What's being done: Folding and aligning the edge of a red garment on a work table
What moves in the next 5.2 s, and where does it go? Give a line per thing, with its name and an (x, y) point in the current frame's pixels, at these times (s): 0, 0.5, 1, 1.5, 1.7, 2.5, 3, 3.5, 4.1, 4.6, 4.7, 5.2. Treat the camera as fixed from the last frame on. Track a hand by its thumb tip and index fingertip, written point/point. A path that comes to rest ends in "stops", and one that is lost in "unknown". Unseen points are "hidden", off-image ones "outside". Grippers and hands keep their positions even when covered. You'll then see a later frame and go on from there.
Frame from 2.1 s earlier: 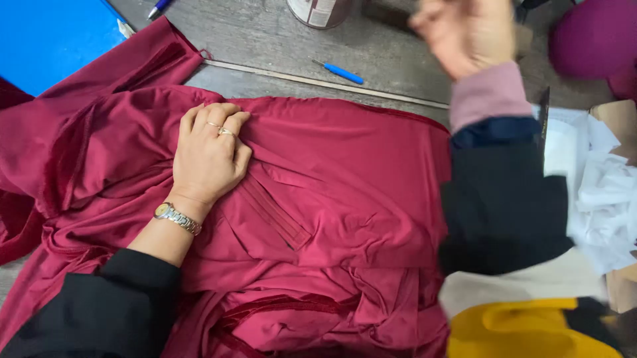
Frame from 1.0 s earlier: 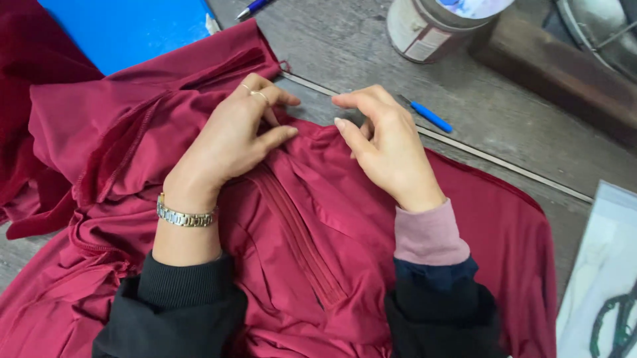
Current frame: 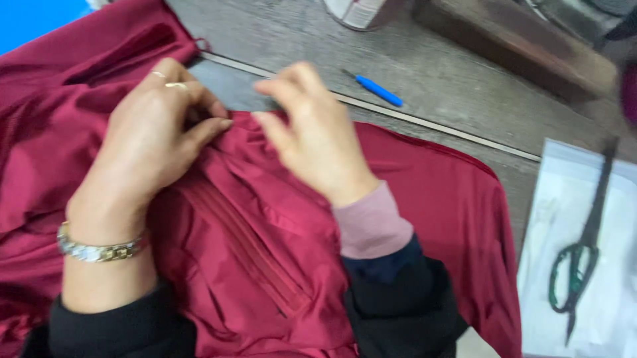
red garment with zipper: (227, 221) (230, 274) (233, 225) (235, 225) (233, 225) (236, 226) (234, 223) (239, 221) (235, 226) stops
left hand: (222, 124)/(220, 116) (219, 123)/(218, 119) (221, 125)/(217, 121) (220, 124)/(216, 121) (222, 124)/(216, 121) (231, 122)/(224, 123) (236, 119)/(228, 126) (230, 136)/(241, 124) (235, 93)/(239, 112) (241, 96)/(218, 115) (240, 97)/(219, 114) (236, 88)/(228, 100)
right hand: (253, 116)/(252, 92) (196, 231)/(209, 217) (417, 146)/(423, 133) (412, 145)/(409, 138) (411, 145)/(409, 138) (366, 112)/(362, 104) (268, 128)/(263, 102) (258, 131)/(263, 136) (262, 130)/(264, 136) (260, 134)/(264, 139) (263, 134)/(265, 140) (272, 137)/(270, 138)

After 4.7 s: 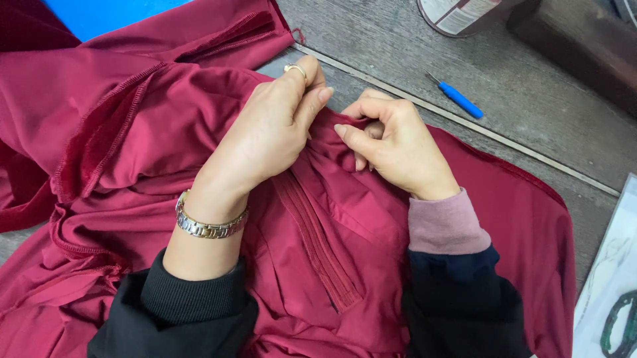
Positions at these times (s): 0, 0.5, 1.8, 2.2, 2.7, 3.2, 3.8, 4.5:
left hand: (325, 89)/(304, 104) (329, 81)/(319, 91) (331, 115)/(324, 121) (329, 112)/(324, 115) (334, 118)/(325, 122) (330, 112)/(319, 118) stops
right hand: (336, 128)/(336, 134) (344, 133)/(341, 133) (345, 133)/(342, 134) (354, 127)/(357, 138) (342, 128)/(343, 134) (363, 128)/(357, 132) (372, 131)/(368, 135) (361, 131)/(358, 139)

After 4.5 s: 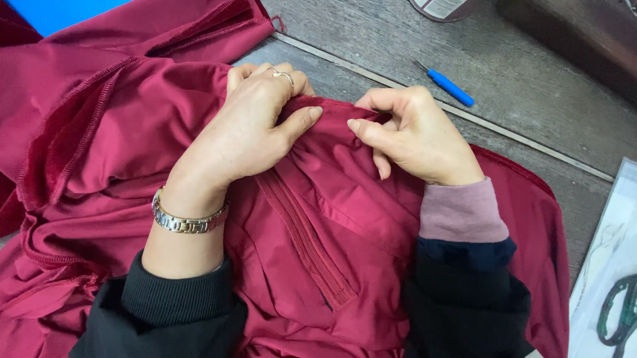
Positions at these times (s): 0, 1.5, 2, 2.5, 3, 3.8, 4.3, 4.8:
left hand: (316, 110)/(305, 113) (314, 110)/(304, 110) (315, 110)/(306, 112) (313, 109)/(302, 109) (310, 109)/(302, 112) (308, 108)/(300, 111) (304, 106)/(292, 110) (300, 105)/(290, 106)
right hand: (350, 125)/(347, 134) (367, 127)/(368, 136) (339, 123)/(340, 135) (373, 126)/(370, 136) (382, 130)/(367, 117) (376, 126)/(378, 134) (402, 131)/(398, 138) (385, 135)/(380, 139)

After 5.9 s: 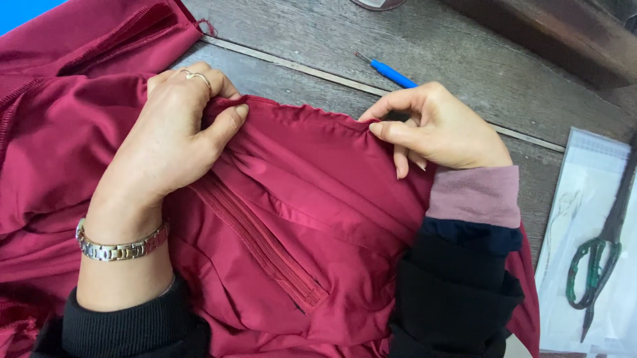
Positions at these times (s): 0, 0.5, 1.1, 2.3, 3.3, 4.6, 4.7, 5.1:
right hand: (370, 128)/(356, 127) (375, 127)/(372, 135) (405, 128)/(393, 132) (359, 138)/(355, 143) (400, 130)/(395, 137) (368, 140)/(357, 133) (366, 139)/(356, 135) (365, 134)/(368, 140)

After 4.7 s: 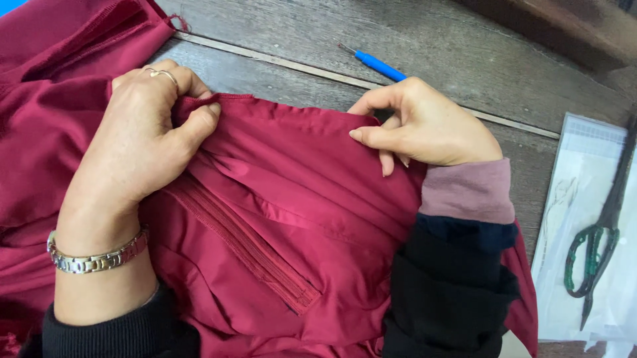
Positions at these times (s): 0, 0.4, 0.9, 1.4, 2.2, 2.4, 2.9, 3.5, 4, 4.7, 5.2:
left hand: (211, 110)/(207, 114) (212, 110)/(208, 114) (210, 110)/(206, 115) (210, 109)/(202, 115) (210, 111)/(202, 115) (211, 112)/(202, 116) (208, 112)/(201, 113) (212, 111)/(204, 113) (220, 110)/(215, 110) (213, 107)/(221, 113) (226, 115)/(225, 112)
right hand: (353, 136)/(343, 132) (352, 131)/(355, 137) (375, 125)/(374, 131) (390, 123)/(388, 131) (391, 128)/(387, 128) (382, 130)/(382, 135) (398, 130)/(395, 136) (382, 130)/(383, 134) (301, 104)/(282, 75) (247, 121)/(250, 120) (254, 116)/(258, 121)

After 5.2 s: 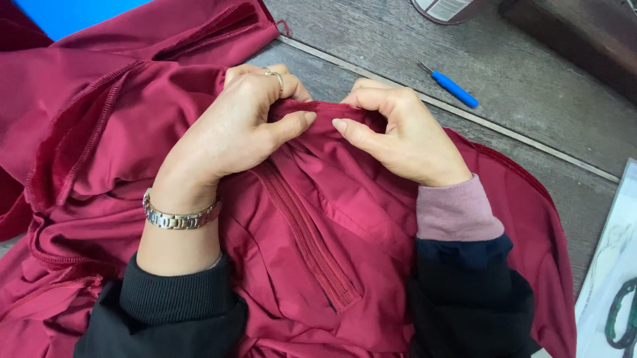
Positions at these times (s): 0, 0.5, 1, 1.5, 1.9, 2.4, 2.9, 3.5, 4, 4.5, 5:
left hand: (312, 118)/(309, 115) (308, 116)/(303, 114) (303, 116)/(299, 113) (306, 118)/(305, 113) (307, 118)/(304, 112) (303, 116)/(300, 112) (298, 116)/(297, 113) (297, 111)/(293, 113) (289, 113)/(291, 116) (290, 112)/(289, 113) (285, 112)/(286, 111)
right hand: (335, 123)/(337, 128) (361, 123)/(364, 132) (389, 125)/(386, 134) (359, 129)/(343, 106) (340, 128)/(345, 135) (379, 128)/(381, 139) (409, 136)/(408, 143) (419, 141)/(409, 142) (438, 139)/(441, 150) (444, 142)/(428, 141) (451, 140)/(448, 148)

